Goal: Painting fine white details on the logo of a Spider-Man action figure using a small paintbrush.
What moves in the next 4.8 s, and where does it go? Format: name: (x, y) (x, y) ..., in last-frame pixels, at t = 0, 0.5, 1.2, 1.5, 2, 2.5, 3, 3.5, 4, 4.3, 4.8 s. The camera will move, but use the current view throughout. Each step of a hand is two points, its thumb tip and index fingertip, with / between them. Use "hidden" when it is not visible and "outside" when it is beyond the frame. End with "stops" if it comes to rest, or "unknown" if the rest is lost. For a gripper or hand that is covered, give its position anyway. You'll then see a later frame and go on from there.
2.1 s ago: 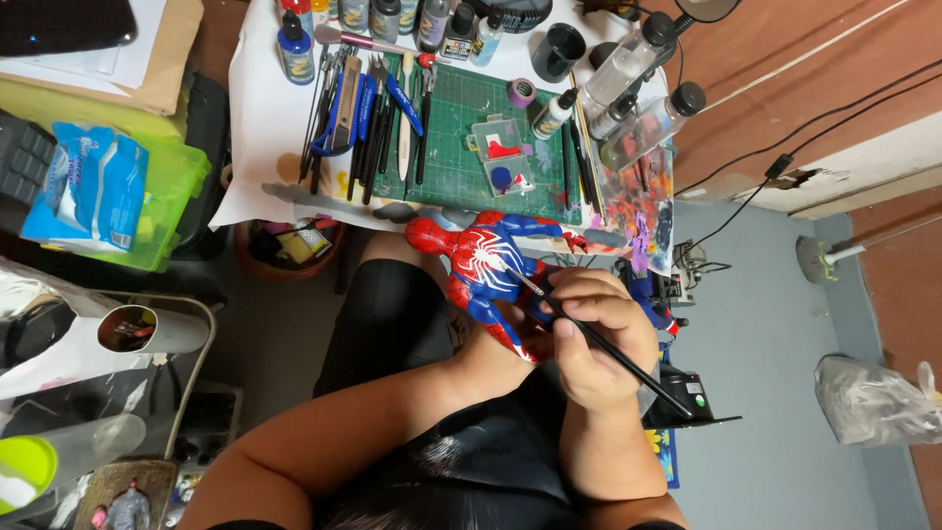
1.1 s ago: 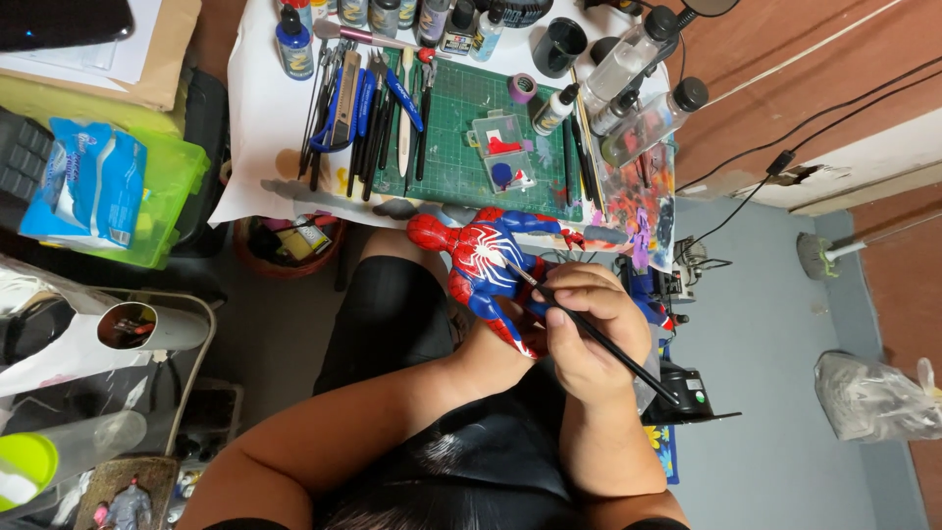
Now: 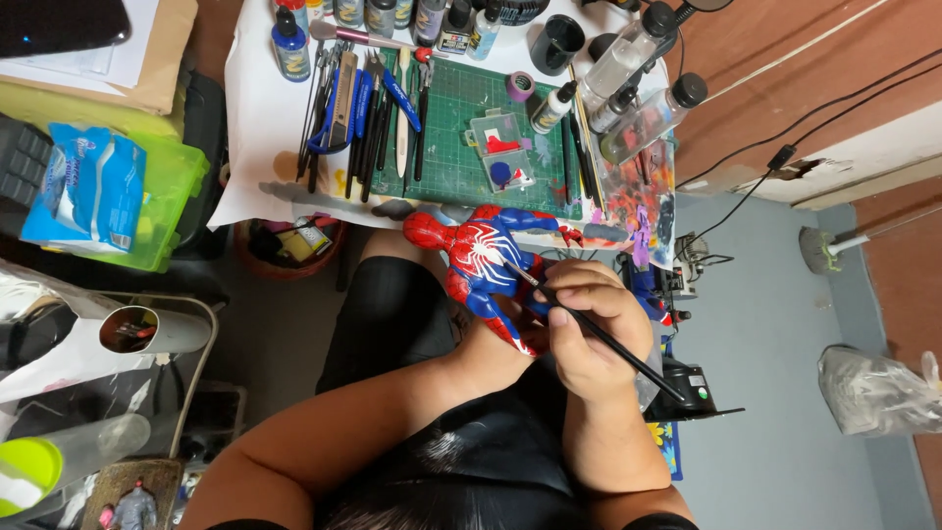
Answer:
fine black paintbrush: (593, 328) (594, 329) (595, 329) (595, 330) (594, 329) (596, 330) (599, 332) (595, 332) (594, 328) (600, 338) (672, 365)
left hand: (563, 303)/(571, 299) (567, 307)/(575, 302) (571, 311)/(576, 300) (571, 313)/(575, 300) (573, 315)/(575, 299) (575, 320)/(574, 300) (576, 325)/(575, 301) (577, 327)/(573, 300) (578, 325)/(572, 294) (575, 321)/(566, 295) (532, 331)/(538, 306)
right hand: (554, 306)/(563, 300) (553, 305)/(562, 298) (554, 305)/(563, 298) (555, 304)/(564, 299) (556, 305)/(565, 300) (556, 307)/(564, 303) (560, 308)/(564, 305) (554, 308)/(559, 304) (558, 308)/(566, 302) (571, 325)/(581, 319) (643, 356)/(654, 341)

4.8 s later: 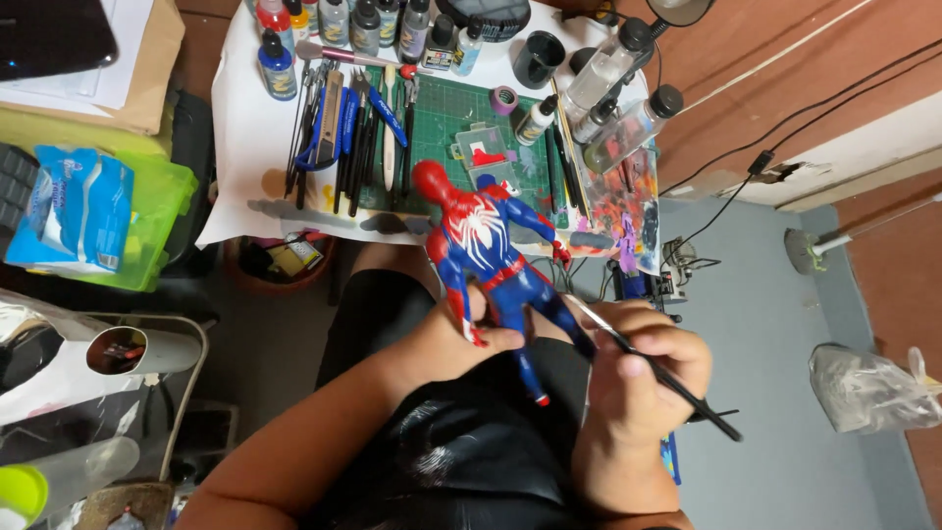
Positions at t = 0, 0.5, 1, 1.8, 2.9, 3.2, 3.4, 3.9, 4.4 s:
Spider-Man action figure: (503, 275) (499, 280) (507, 316) stops
fine black paintbrush: (655, 368) (737, 280) (706, 255) (680, 244) stops
left hand: (521, 338)/(526, 314) (468, 333)/(483, 331) (466, 371)/(454, 375) (468, 375)/(456, 376) (470, 374)/(452, 376) (469, 374)/(454, 373) (470, 374)/(458, 373) (469, 377)/(458, 373) (468, 377)/(467, 370)
right hand: (626, 360)/(638, 345) (687, 285)/(693, 270) (654, 271)/(647, 260) (626, 259)/(620, 254) (615, 261)/(609, 256) (615, 262)/(609, 258) (616, 263)/(609, 258) stops

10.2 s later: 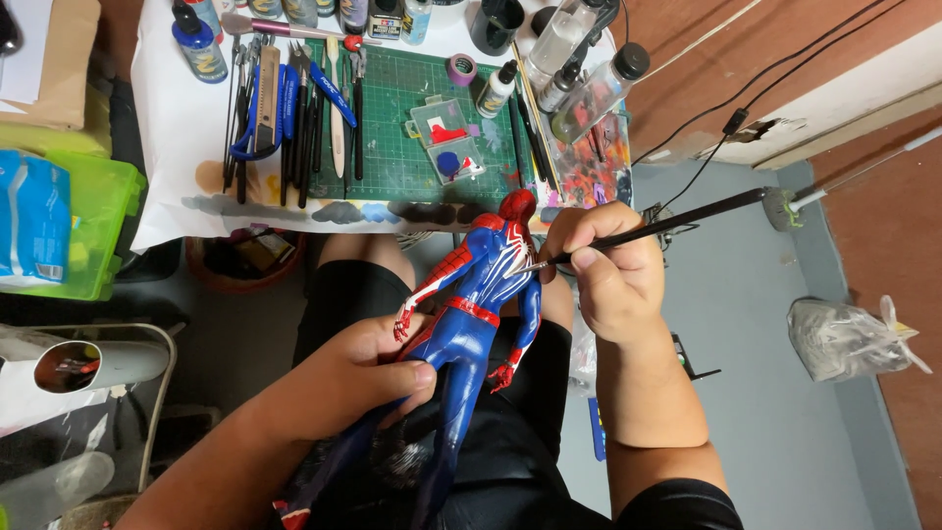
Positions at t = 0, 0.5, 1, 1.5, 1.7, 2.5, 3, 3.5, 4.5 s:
fine black paintbrush: (643, 230) (642, 231) (647, 220) (655, 210) (657, 216) (653, 238) (639, 234) (631, 230) (631, 230)
left hand: (432, 379)/(420, 381) (432, 377)/(423, 379) (433, 374)/(424, 380) (419, 356)/(439, 352) (422, 357)/(449, 346) (437, 379)/(447, 364) (428, 364)/(410, 378) (426, 361)/(411, 377) (427, 359)/(412, 364)
right hand: (580, 251)/(574, 247) (579, 249)/(571, 246) (592, 242)/(583, 234) (602, 228)/(600, 220) (598, 234)/(590, 231) (596, 255)/(587, 246) (576, 248)/(567, 248) (568, 245)/(560, 245) (568, 245)/(559, 245)

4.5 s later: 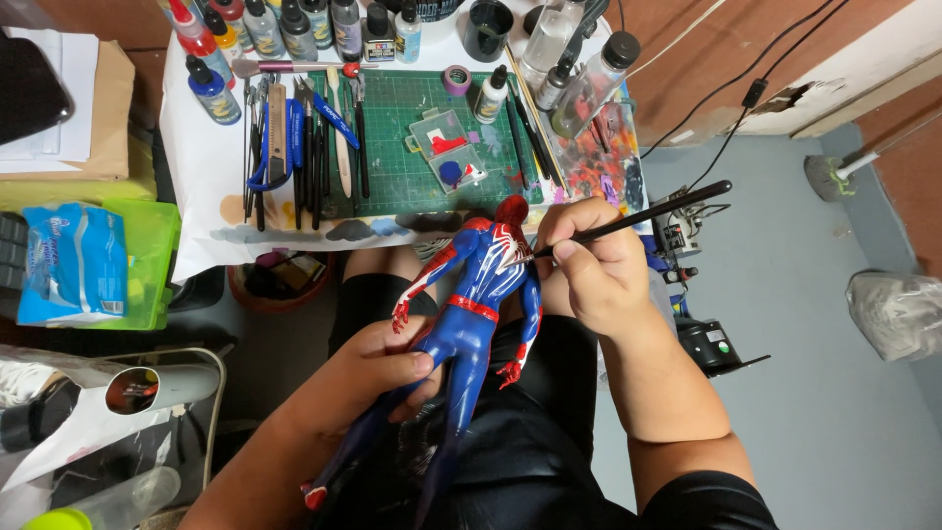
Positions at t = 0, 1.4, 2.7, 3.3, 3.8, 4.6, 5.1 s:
Spider-Man action figure: (471, 312) (470, 313) (471, 313) (463, 312) (347, 281) (346, 278) (395, 268)
fine black paintbrush: (626, 221) (630, 215) (628, 214) (645, 188) (539, 130) (521, 131) (620, 139)
left hand: (433, 364)/(420, 370) (432, 364)/(420, 370) (431, 365)/(423, 376) (422, 365)/(419, 378) (329, 344)/(361, 303) (329, 339)/(352, 315) (374, 316)/(387, 308)
right hand: (564, 242)/(556, 243) (570, 237)/(563, 236) (568, 236)/(559, 233) (626, 191)/(614, 194) (517, 143)/(513, 142) (501, 150)/(495, 147) (596, 131)/(592, 129)

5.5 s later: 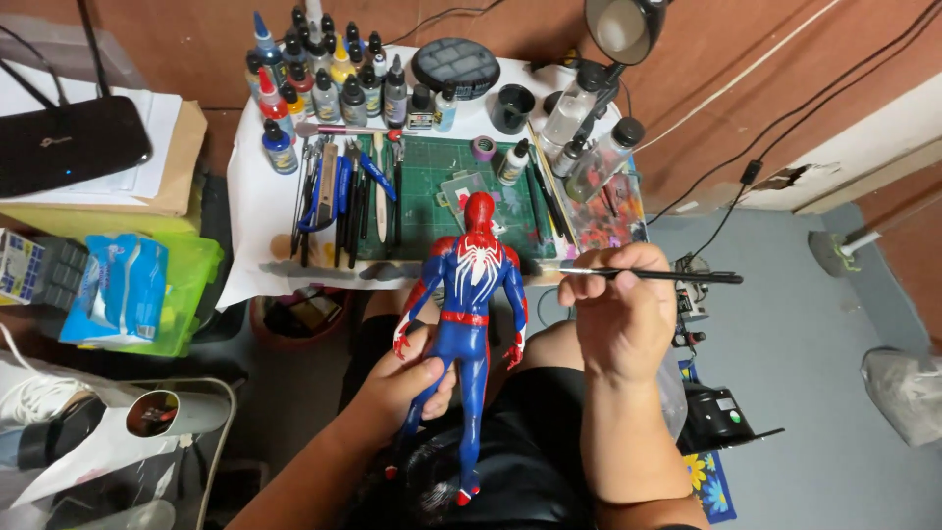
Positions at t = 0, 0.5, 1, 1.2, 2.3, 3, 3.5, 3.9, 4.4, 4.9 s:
Spider-Man action figure: (464, 322) (487, 343) (494, 347) (496, 347) (496, 353) (497, 356) (496, 359) (463, 337) (419, 324) (426, 328)
fine black paintbrush: (645, 274) (634, 302) (642, 303) (639, 299) (634, 286) (646, 299) (649, 303) (650, 272) (573, 231) (565, 231)
left hand: (444, 364)/(459, 356) (469, 383)/(486, 367) (476, 390)/(479, 391) (477, 386)/(477, 398) (473, 391)/(483, 390) (473, 395)/(485, 391) (475, 396)/(491, 390) (442, 375)/(458, 374) (403, 364)/(428, 345) (408, 366)/(435, 353)
right hand: (619, 277)/(614, 270) (606, 300)/(603, 292) (600, 300)/(598, 293) (599, 296)/(596, 290) (612, 287)/(609, 281) (618, 299)/(612, 292) (618, 303)/(617, 295) (636, 268)/(628, 264) (552, 229)/(551, 226) (541, 229)/(537, 228)

